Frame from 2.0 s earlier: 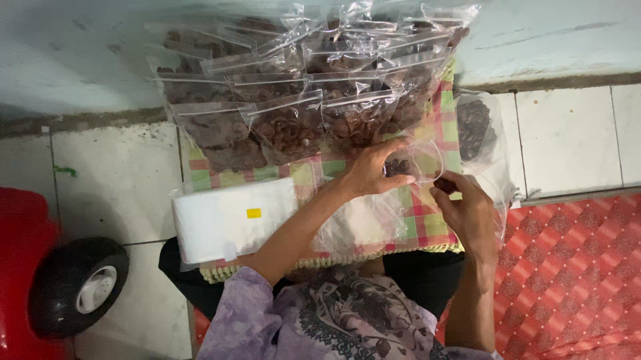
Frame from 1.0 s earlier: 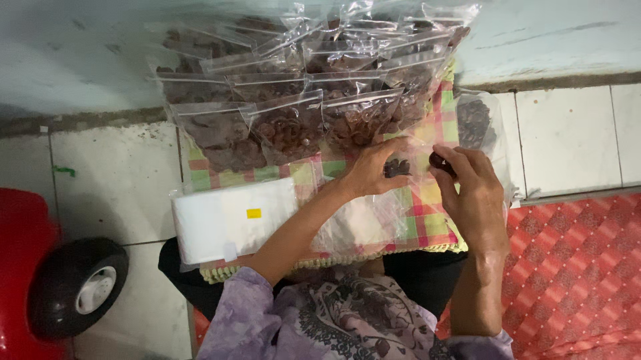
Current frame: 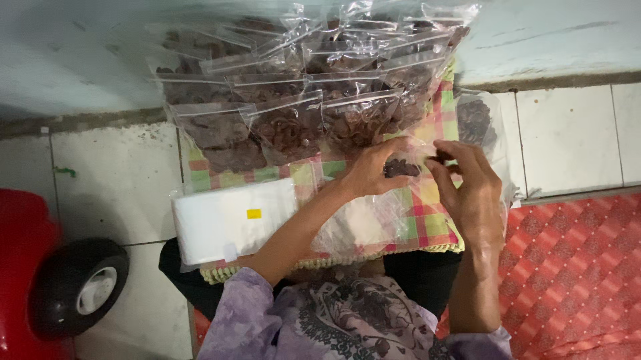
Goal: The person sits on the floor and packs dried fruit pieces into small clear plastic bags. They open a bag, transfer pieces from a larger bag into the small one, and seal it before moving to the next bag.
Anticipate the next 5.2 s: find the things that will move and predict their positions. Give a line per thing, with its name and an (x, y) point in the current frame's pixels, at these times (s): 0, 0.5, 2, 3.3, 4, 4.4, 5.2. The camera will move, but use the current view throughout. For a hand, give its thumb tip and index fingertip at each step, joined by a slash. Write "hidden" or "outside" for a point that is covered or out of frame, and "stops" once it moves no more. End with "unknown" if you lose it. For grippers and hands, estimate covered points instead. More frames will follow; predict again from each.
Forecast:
small clear zip bag: (409, 165) (407, 166) (417, 167) (413, 169) (412, 165) (409, 170) (422, 165)
left hand: (412, 181)/(409, 146) (414, 181)/(412, 142) (396, 151)/(399, 150) (394, 144)/(396, 141) (393, 143)/(395, 139) (396, 144)/(396, 145) (407, 161)/(403, 145)
right hand: (428, 160)/(436, 142) (431, 171)/(427, 161) (392, 185)/(444, 165) (407, 190)/(444, 168) (415, 191)/(434, 177) (414, 179)/(426, 177) (428, 170)/(424, 161)

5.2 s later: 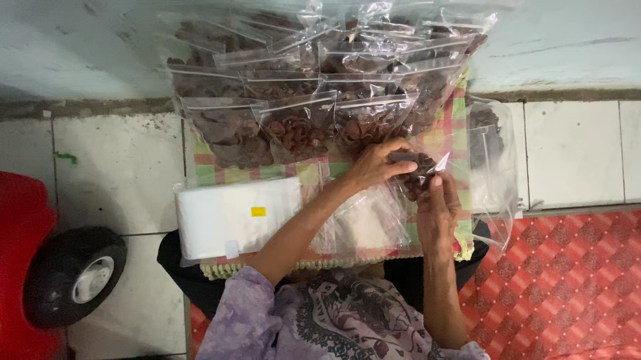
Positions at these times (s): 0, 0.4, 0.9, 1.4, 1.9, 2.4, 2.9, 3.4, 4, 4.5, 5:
small clear zip bag: (431, 172) (436, 175) (434, 172) (437, 176) (432, 175) (436, 180) (413, 179) (406, 180) (405, 180) (404, 185) (399, 192)
left hand: (415, 167)/(413, 150) (414, 172)/(416, 142) (411, 174)/(409, 148) (409, 175)/(415, 149) (404, 180)/(413, 153) (402, 173)/(383, 179) (430, 210)/(413, 173) (401, 199)/(401, 187) (398, 196)/(404, 187) (400, 207)/(399, 156) (376, 211)/(393, 166)
right hand: (437, 178)/(433, 168) (420, 186)/(437, 170) (418, 186)/(436, 164) (498, 213)/(486, 192) (480, 207)/(466, 195) (483, 205)/(476, 201) (422, 201)/(417, 194) (408, 200)/(415, 186) (417, 195)/(415, 185) (415, 208)/(406, 196) (400, 221)/(410, 192)

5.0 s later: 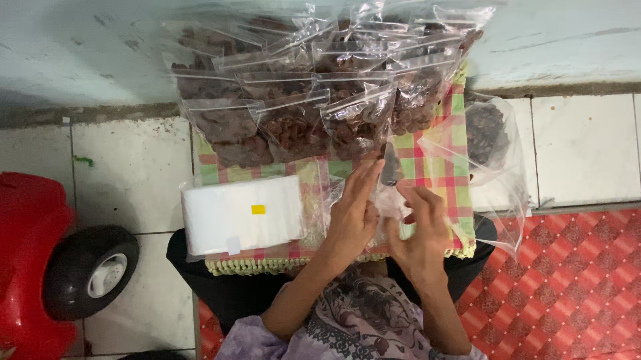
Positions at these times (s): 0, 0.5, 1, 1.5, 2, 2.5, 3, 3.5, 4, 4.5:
small clear zip bag: (392, 187) (399, 185) (374, 196) (368, 191) (365, 188) (386, 192) (413, 186) (430, 189) stops
left hand: (369, 207)/(383, 161) (400, 258)/(376, 177) (364, 197)/(379, 186) (358, 197)/(379, 169) (371, 210)/(365, 174) (385, 240)/(401, 179) (399, 210)/(409, 157) (426, 201)/(446, 162) (419, 204)/(439, 168) (425, 193)/(430, 159)
right hand: (394, 216)/(402, 187) (426, 208)/(409, 198) (408, 220)/(390, 219) (389, 252)/(389, 212) (392, 218)/(385, 197) (393, 217)/(384, 201) (448, 199)/(443, 194) (441, 212)/(431, 194) (433, 168)/(438, 139) (461, 147)/(465, 140)

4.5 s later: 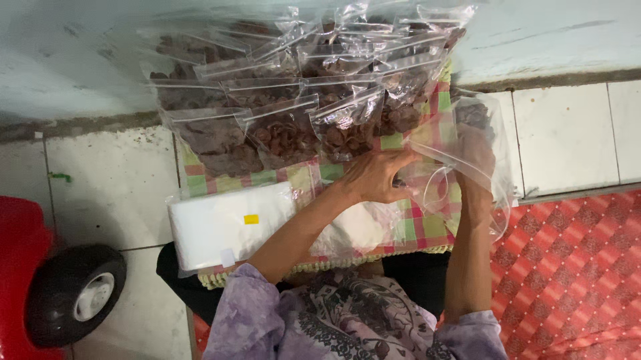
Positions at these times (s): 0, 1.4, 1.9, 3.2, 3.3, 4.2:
small clear zip bag: (421, 185) (419, 185) (425, 185) (412, 167) stops
left hand: (418, 192)/(421, 158) (413, 198)/(410, 173) (413, 197)/(408, 173) (407, 176)/(411, 142) (406, 175)/(410, 141) (404, 183)/(409, 146)
right hand: (448, 143)/(451, 135) (444, 127)/(455, 125) (448, 121)/(461, 130) (415, 170)/(416, 154) (427, 171)/(421, 160) (441, 193)/(445, 170)

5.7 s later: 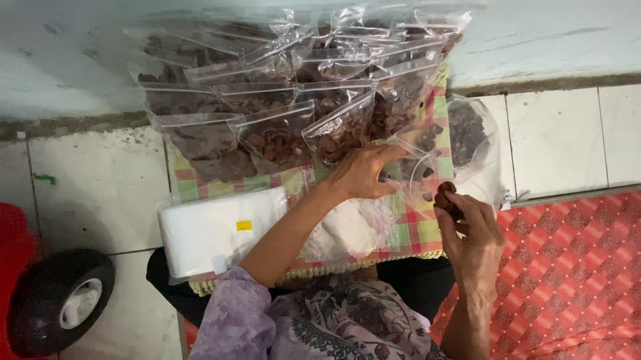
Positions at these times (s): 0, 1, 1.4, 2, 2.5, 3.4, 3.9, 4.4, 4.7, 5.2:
handful of dark dried fruit pieces: (446, 196) (430, 177) hidden hidden hidden hidden hidden hidden hidden hidden
right hand: (436, 207)/(448, 194) (435, 181)/(440, 158) (450, 223)/(430, 212) (424, 151)/(417, 141) (431, 207)/(438, 171) (422, 206)/(436, 168) (421, 189)/(431, 170) (426, 182)/(431, 190) (426, 178)/(431, 181) (433, 201)/(441, 186)

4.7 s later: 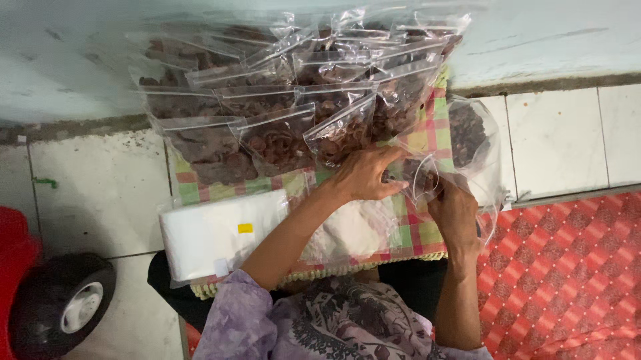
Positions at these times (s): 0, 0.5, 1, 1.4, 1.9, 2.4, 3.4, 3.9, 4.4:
handful of dark dried fruit pieces: (443, 198) (446, 202) (439, 186) (444, 170) (426, 175) hidden hidden hidden hidden
right hand: (427, 181)/(432, 183) (434, 203)/(442, 188) (433, 196)/(434, 179) (427, 172)/(440, 155) (441, 162)/(432, 153) (445, 180)/(437, 158) (436, 206)/(449, 183) (428, 166)/(432, 145) (433, 165)/(439, 159)

